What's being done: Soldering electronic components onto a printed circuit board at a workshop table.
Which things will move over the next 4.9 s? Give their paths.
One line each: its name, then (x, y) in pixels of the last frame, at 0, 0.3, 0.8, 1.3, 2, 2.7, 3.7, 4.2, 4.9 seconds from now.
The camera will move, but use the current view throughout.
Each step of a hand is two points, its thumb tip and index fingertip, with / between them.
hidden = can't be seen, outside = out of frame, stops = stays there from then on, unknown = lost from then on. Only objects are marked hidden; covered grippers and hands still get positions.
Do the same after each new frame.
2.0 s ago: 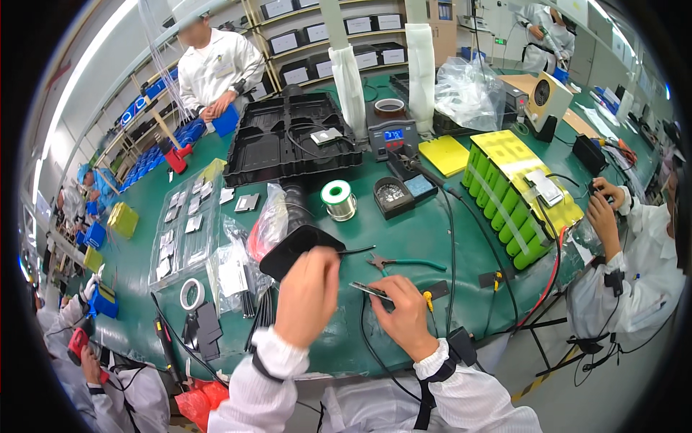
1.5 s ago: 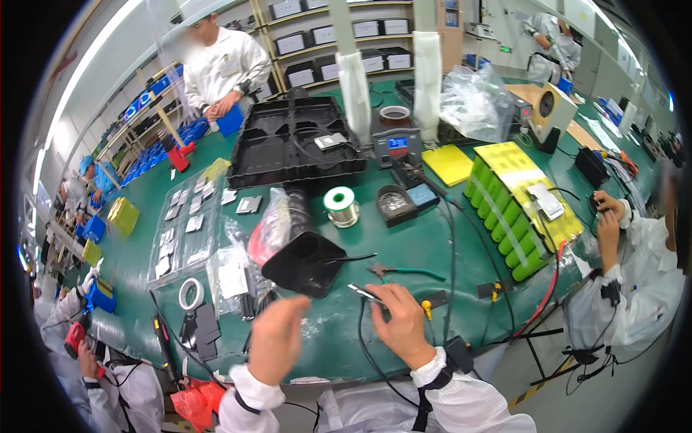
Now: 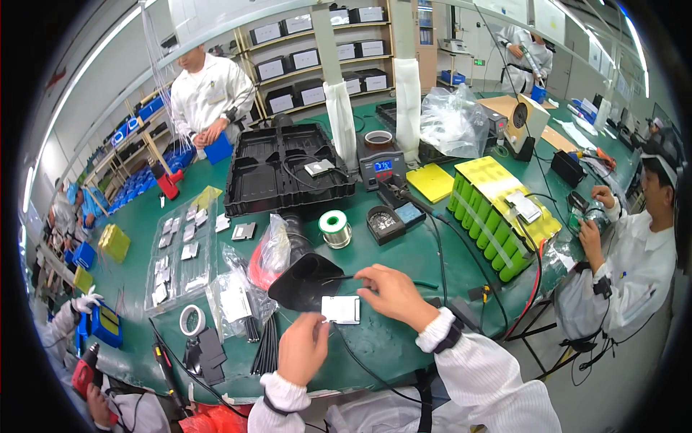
green circuit board with metal plate and black cable: (341, 310) (333, 312) (328, 300) (328, 300) (328, 300) (313, 304) (329, 300) stops
short black wire: (344, 278) hidden hidden hidden hidden hidden (338, 300) (339, 301) (338, 306)
left hand: (330, 330)/(323, 320) (334, 321)/(317, 308) (317, 309)/(308, 299) (316, 308)/(306, 303) (316, 309)/(307, 304) (310, 308)/(296, 305) (327, 318)/(318, 313) stops
right hand: (363, 289)/(360, 277) (342, 301)/(342, 296) (340, 279)/(343, 279) (350, 267)/(352, 268) (342, 287)/(341, 279) (350, 280)/(341, 266) (345, 304)/(343, 296) (343, 306)/(340, 298) (340, 309)/(344, 308)

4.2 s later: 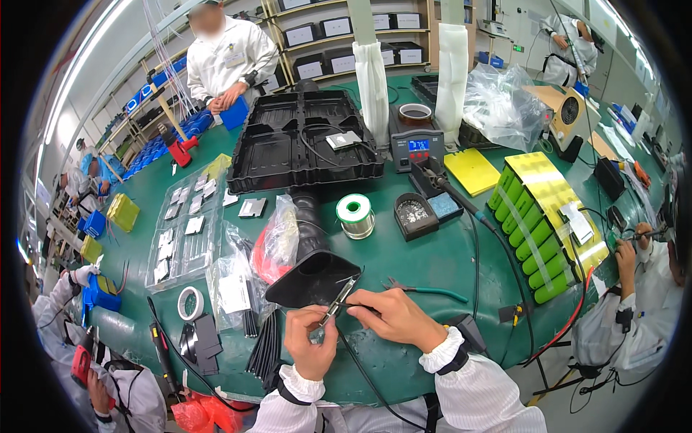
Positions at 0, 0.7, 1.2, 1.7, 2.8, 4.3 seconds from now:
green circuit board with metal plate and black cable: (338, 300) (336, 304) (335, 305) (336, 301) (330, 296) (348, 318)
short black wire: (347, 305) (346, 310) (345, 309) (348, 308) (354, 305) (382, 314)
left hand: (328, 319)/(319, 317) (332, 322)/(320, 321) (330, 322)/(321, 322) (331, 324)/(323, 323) (330, 323)/(330, 322) (353, 346)/(355, 340)
right hand: (351, 313)/(348, 303) (347, 316)/(352, 314) (346, 316)/(353, 315) (348, 313)/(349, 305) (355, 308)/(350, 300) (377, 320)/(373, 315)

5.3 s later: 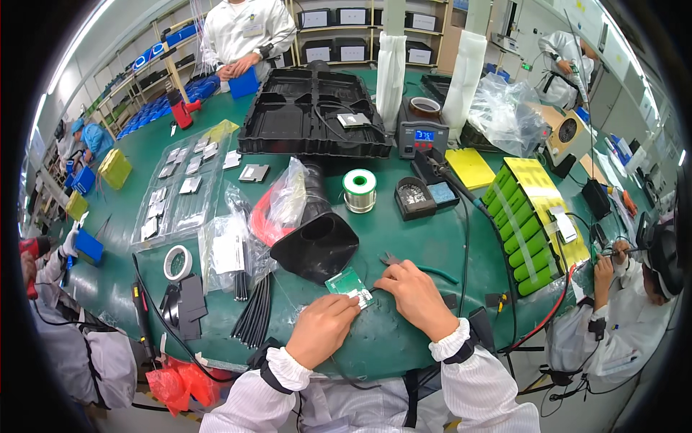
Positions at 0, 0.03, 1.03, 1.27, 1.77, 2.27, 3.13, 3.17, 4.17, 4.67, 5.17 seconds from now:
short black wire: (375, 289) (375, 288) (398, 282) stops
black and teal soldering iron: (462, 188) (462, 188) (462, 188) (462, 188) (462, 188) (462, 188) (462, 188) (462, 188) (462, 188) (476, 208) (458, 297)
left hand: (352, 320)/(359, 309) (352, 319)/(359, 309) (350, 318)/(354, 298) (348, 322)/(352, 300) (347, 322)/(351, 300) (326, 320)/(336, 302) (330, 312)/(337, 300) (331, 309)/(336, 297) (349, 305)/(350, 300) stops
right hand: (393, 291)/(380, 286) (394, 290)/(380, 285) (368, 330)/(364, 303) (368, 338)/(365, 304) (367, 341)/(364, 305) (368, 333)/(365, 301) (372, 328)/(367, 300) (372, 328)/(366, 300) (466, 213)/(471, 201) (465, 197)/(470, 192) (443, 293)/(453, 285)

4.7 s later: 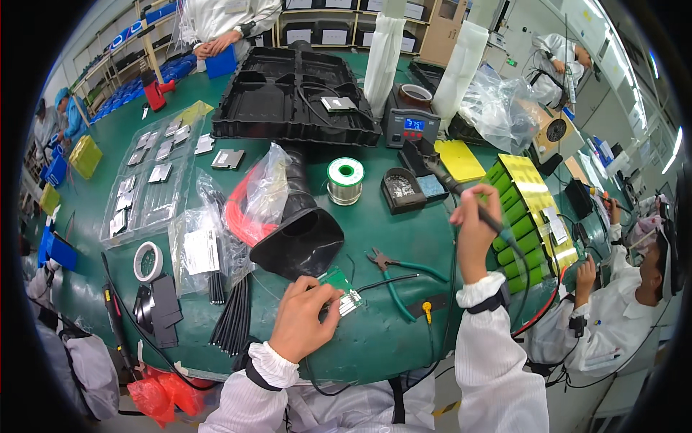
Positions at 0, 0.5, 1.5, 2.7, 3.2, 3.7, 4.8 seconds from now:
black and teal soldering iron: (474, 206) (456, 301) (429, 321) (421, 325) stops
right hand: (461, 193)/(465, 187) (440, 295)/(449, 286) (405, 321)/(417, 311) (403, 324)/(417, 316) stops

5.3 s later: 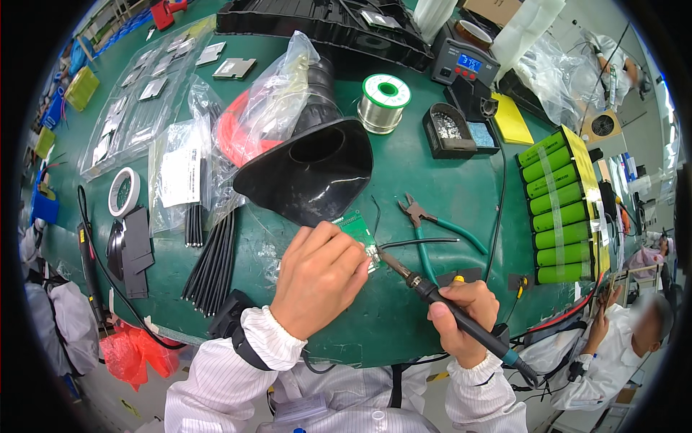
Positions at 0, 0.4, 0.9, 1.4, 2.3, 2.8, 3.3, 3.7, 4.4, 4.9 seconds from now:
black and teal soldering iron: (457, 315) (457, 316) (457, 316) (503, 248) (475, 294) (485, 301) (475, 307) (466, 308) (464, 310) (460, 317)
right hand: (427, 306)/(446, 296) (426, 306)/(445, 295) (425, 306)/(444, 296) (485, 232)/(495, 217) (449, 284)/(458, 261) (462, 290)/(470, 272) (440, 293)/(450, 283) (433, 294)/(441, 284) (433, 298)/(443, 287) (429, 304)/(441, 290)

